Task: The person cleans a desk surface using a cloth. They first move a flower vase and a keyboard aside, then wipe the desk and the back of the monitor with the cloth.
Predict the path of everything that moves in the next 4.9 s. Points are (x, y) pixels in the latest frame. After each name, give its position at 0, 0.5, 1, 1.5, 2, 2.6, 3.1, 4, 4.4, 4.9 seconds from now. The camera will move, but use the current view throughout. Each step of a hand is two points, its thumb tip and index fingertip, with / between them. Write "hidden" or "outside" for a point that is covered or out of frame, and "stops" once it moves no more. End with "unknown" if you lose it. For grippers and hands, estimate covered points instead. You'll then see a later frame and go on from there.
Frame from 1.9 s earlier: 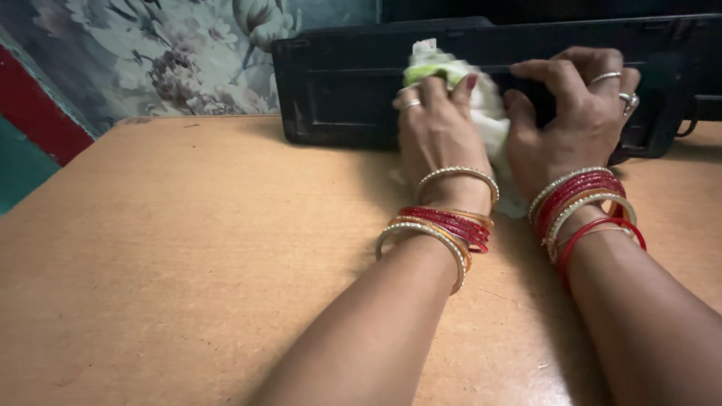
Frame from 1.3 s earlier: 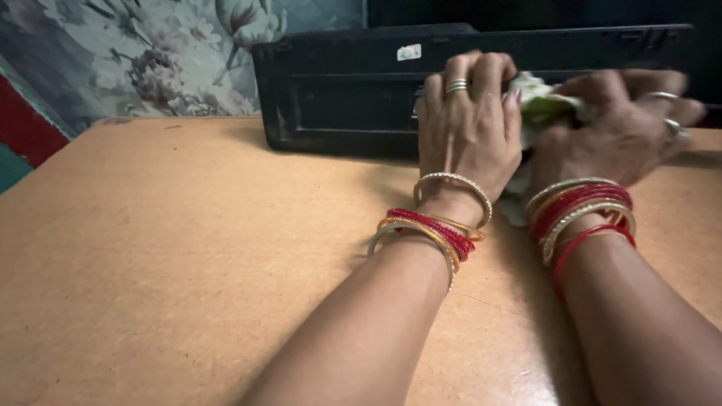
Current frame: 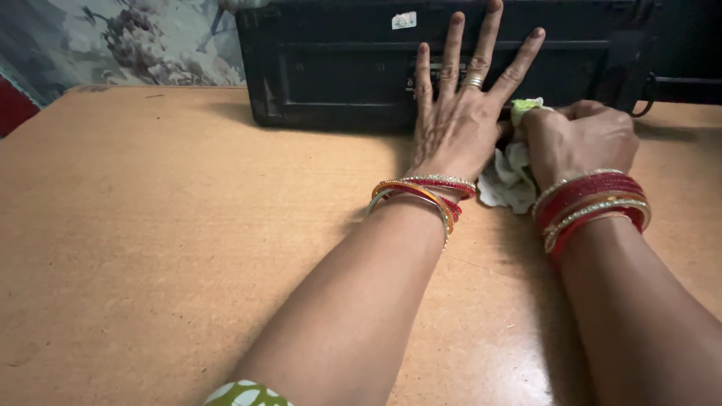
black keyboard: (449, 65) (450, 69) (454, 63) (466, 60) (447, 64) (454, 66) (456, 66) (453, 67) (453, 62) (461, 62)
green and white cloth: (514, 156) (544, 154) outside outside outside outside outside outside outside outside
left hand: (502, 120)/(542, 34) (511, 130)/(537, 37) (500, 101)/(510, 29) (522, 101)/outside (488, 100)/outside (494, 83)/outside (480, 59)/outside (516, 70)/outside (490, 53)/outside outside
right hand: (553, 120)/(569, 119) (582, 120)/(603, 118) (527, 43)/outside (582, 68)/(604, 7) (562, 56)/outside outside/(628, 9) (538, 32)/(540, 20) outside outside (490, 21)/outside

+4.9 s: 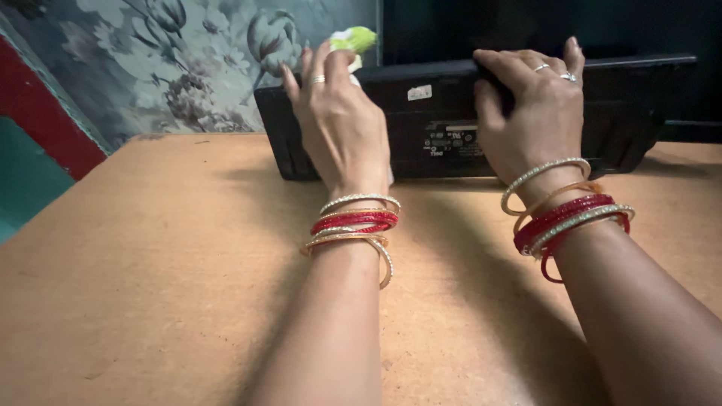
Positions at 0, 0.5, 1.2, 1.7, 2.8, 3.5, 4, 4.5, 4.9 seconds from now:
green and white cloth: (352, 48) (464, 46) (381, 65) (465, 45) (296, 54) (495, 47) (545, 141) (567, 150) (510, 57)
left hand: (344, 70)/(353, 52) (461, 68)/(459, 45) (370, 70)/(369, 55) (466, 79)/(463, 48) (305, 80)/(294, 55) (528, 75)/(458, 38) (498, 93)/(483, 66) (491, 111)/(486, 71) (465, 111)/(486, 67)
right hand: (489, 87)/(479, 61) (499, 84)/(481, 67) (499, 87)/(483, 70) (495, 91)/(481, 65) (488, 78)/(474, 65) (475, 89)/(477, 54) (588, 95)/(588, 69) (640, 90)/(637, 68) (514, 82)/(511, 68)

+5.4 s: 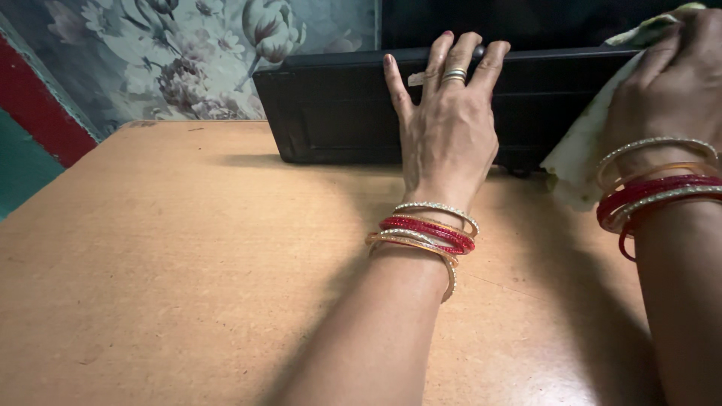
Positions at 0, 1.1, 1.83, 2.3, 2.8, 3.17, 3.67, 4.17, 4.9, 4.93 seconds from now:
green and white cloth: (596, 118) (595, 122) (577, 120) (565, 131) (565, 122) (540, 99) (490, 53) (362, 53) (342, 54) (341, 54)
left hand: (475, 89)/(499, 41) (475, 91)/(498, 41) (475, 90)/(499, 42) (477, 87)/(497, 42) (481, 86)/(494, 46) (499, 87)/(499, 43) (489, 108)/(501, 36) (338, 56)/(344, 6) (476, 59)/(481, 29) (465, 55)/(466, 30)
right hand: (682, 34)/(673, 17) (682, 39)/(667, 27) (630, 44)/(620, 34) (617, 49)/(622, 33) (615, 76)/(628, 57) unknown

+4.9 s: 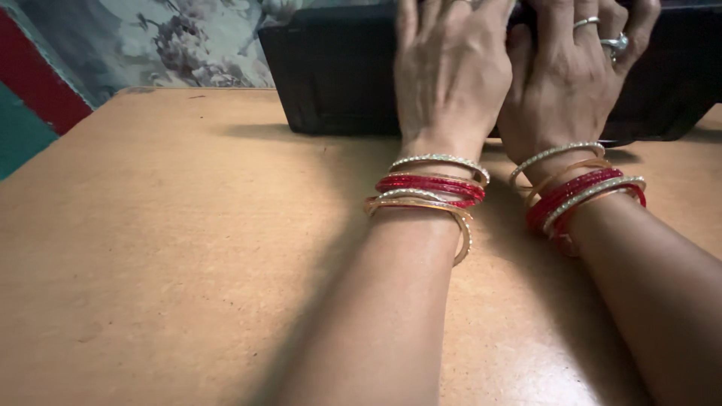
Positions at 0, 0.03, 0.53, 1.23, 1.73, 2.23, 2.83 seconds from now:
green and white cloth: (353, 13) (352, 13) (337, 13) (401, 149) (337, 14) (428, 138) hidden
left hand: (499, 19)/outside (487, 15)/outside (327, 20)/outside (478, 20)/outside (313, 36)/outside (557, 12)/(541, 30) (586, 11)/outside
right hand: (532, 50)/(536, 15) (533, 53)/(536, 18) (525, 52)/(509, 21) (524, 60)/(530, 9) (530, 52)/(526, 14) (547, 51)/(554, 18) (527, 39)/(541, 27)

